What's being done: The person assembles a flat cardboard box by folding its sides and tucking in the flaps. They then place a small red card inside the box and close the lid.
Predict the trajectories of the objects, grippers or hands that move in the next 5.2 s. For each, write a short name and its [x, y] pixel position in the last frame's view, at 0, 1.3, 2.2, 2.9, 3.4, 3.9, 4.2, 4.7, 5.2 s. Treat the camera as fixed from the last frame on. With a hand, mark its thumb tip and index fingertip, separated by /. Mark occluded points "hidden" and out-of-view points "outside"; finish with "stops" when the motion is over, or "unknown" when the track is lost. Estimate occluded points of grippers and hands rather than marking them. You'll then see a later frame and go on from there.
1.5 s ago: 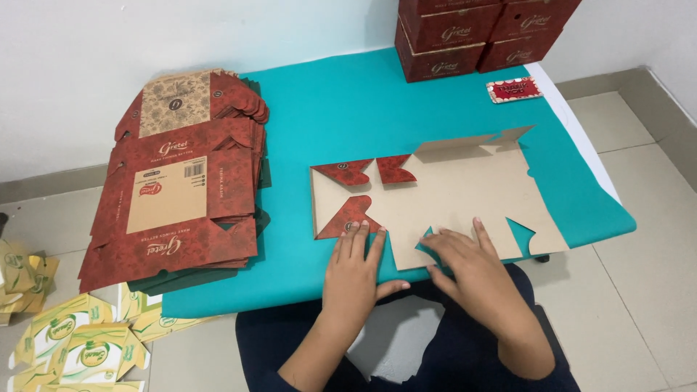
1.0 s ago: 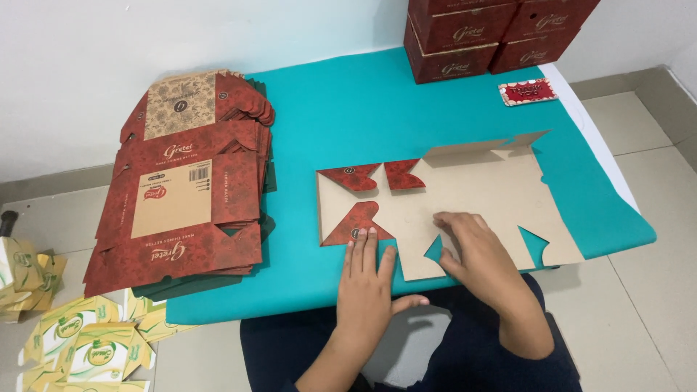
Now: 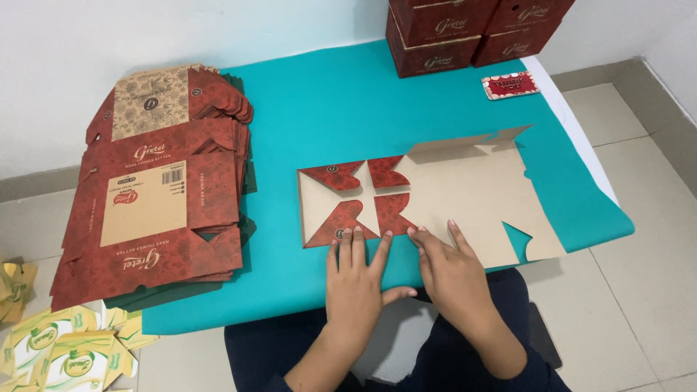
red and tan cardboard box: [429, 203] [430, 197] [430, 201] [429, 200] [423, 196] [421, 195] [421, 197] [425, 197] [410, 189]
left hand: [417, 294]/[387, 232] [449, 287]/[422, 229] [447, 282]/[423, 229] [504, 286]/[479, 220] [519, 283]/[493, 215] [517, 285]/[495, 220] [510, 279]/[501, 220] [523, 272]/[487, 208] [442, 210]/[451, 171]
right hand: [423, 251]/[414, 231] [446, 230]/[438, 215] [464, 241]/[458, 221] [487, 249]/[473, 224] [556, 250]/[555, 239] [548, 233]/[546, 199] [524, 235]/[516, 211] [532, 225]/[555, 190] [507, 196]/[504, 189]

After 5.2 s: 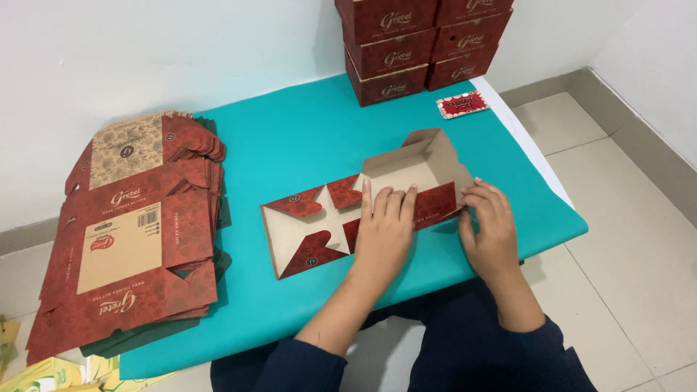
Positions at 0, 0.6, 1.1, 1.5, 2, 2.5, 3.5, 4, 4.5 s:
red and tan cardboard box: [376, 209] [368, 205] [366, 204] [364, 206] [362, 205] [367, 196] [372, 191] [369, 191] [366, 199]
left hand: [409, 227]/[412, 189] [405, 216]/[412, 195] [409, 218]/[415, 195] [414, 223]/[414, 204] [358, 253]/[342, 236] [384, 225]/[382, 227] [399, 216]/[401, 214] [403, 208]/[407, 205] [348, 226]/[349, 226]
right hand: [465, 208]/[459, 202] [447, 194]/[448, 192] [440, 200]/[440, 192] [436, 201]/[424, 195] [437, 200]/[425, 193] [433, 202]/[424, 193] [436, 201]/[424, 202] [437, 202]/[424, 196] [443, 203]/[424, 185]

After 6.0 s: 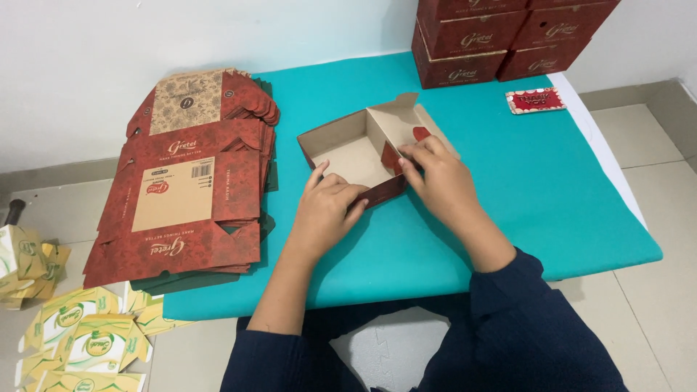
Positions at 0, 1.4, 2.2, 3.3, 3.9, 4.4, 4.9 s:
red and tan cardboard box: [372, 150] [373, 152] [379, 153] [376, 155] [377, 154] [374, 153] [378, 178]
left hand: [365, 202]/[365, 190] [350, 192]/[345, 183] [363, 199]/[360, 188] [348, 192]/[337, 193] [361, 197]/[358, 197] [321, 180]/[307, 162] [349, 195]/[324, 157]
right hand: [404, 165]/[401, 153] [422, 161]/[423, 159] [391, 185]/[388, 173] [384, 190]/[380, 186] [387, 191]/[380, 188] [405, 185]/[399, 182] [435, 178]/[418, 164]

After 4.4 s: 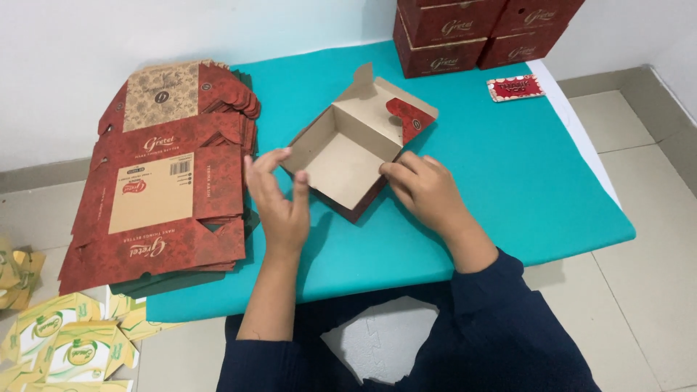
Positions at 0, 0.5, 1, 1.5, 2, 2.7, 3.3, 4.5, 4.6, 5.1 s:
red and tan cardboard box: [357, 144] [362, 169] [362, 169] [347, 168] [357, 165] [357, 171] [363, 174] stops
white paper sheet: hidden hidden hidden hidden outside [352, 211] [371, 206] stops
left hand: [304, 173]/[289, 155] [334, 187]/[307, 150] [333, 180]/[302, 144] [319, 179]/[300, 142] [320, 164]/[297, 132] [320, 167]/[300, 139] [321, 166]/[306, 139] [328, 173]/[310, 144] stops
right hand: [389, 176]/[384, 173] [419, 167]/[402, 153] [619, 249]/[616, 245] [689, 258]/[696, 250] outside [340, 202]/[338, 203] [524, 108]/[523, 81] [517, 97]/[521, 87] [517, 94]/[521, 85] [514, 96]/[519, 101]

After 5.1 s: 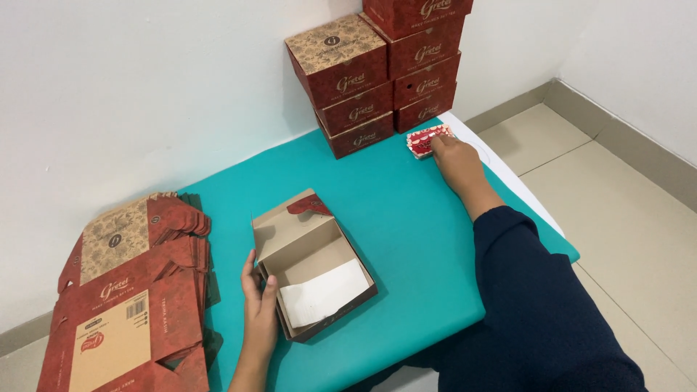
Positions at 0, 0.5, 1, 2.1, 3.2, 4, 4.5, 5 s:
red and tan cardboard box: [311, 267] [309, 267] [305, 260] [297, 269] [317, 279] [316, 285] stops
small red thank-you card: [429, 138] [413, 137] [291, 278] [299, 294] [299, 294] hidden hidden hidden
left hand: [270, 277]/[252, 251] [256, 282]/[244, 255] [269, 276]/[251, 249] [268, 273]/[238, 243] [275, 284]/[239, 241] [295, 334]/[261, 273] [294, 338]/[280, 333] [294, 344]/[285, 344]
right hand: [433, 149]/[439, 153] [421, 139]/[423, 142] [312, 270]/[311, 272] [277, 251]/[305, 176] [352, 245]/[336, 219] [366, 287]/[343, 242] [377, 286]/[369, 267] [378, 290]/[371, 277]

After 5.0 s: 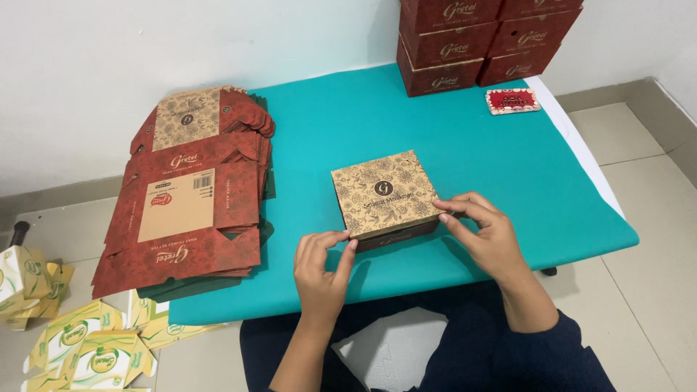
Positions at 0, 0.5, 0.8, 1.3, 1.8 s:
red and tan cardboard box: [386, 201] [386, 199] [385, 199] [384, 184] outside
left hand: [355, 241]/[350, 237] [351, 240]/[349, 239] [354, 242]/[351, 239] [368, 244]/[341, 214] [371, 245]/[352, 223]
right hand: [441, 218]/[437, 204] [440, 217]/[435, 206] [431, 227]/[429, 214] [435, 204]/[434, 194] outside

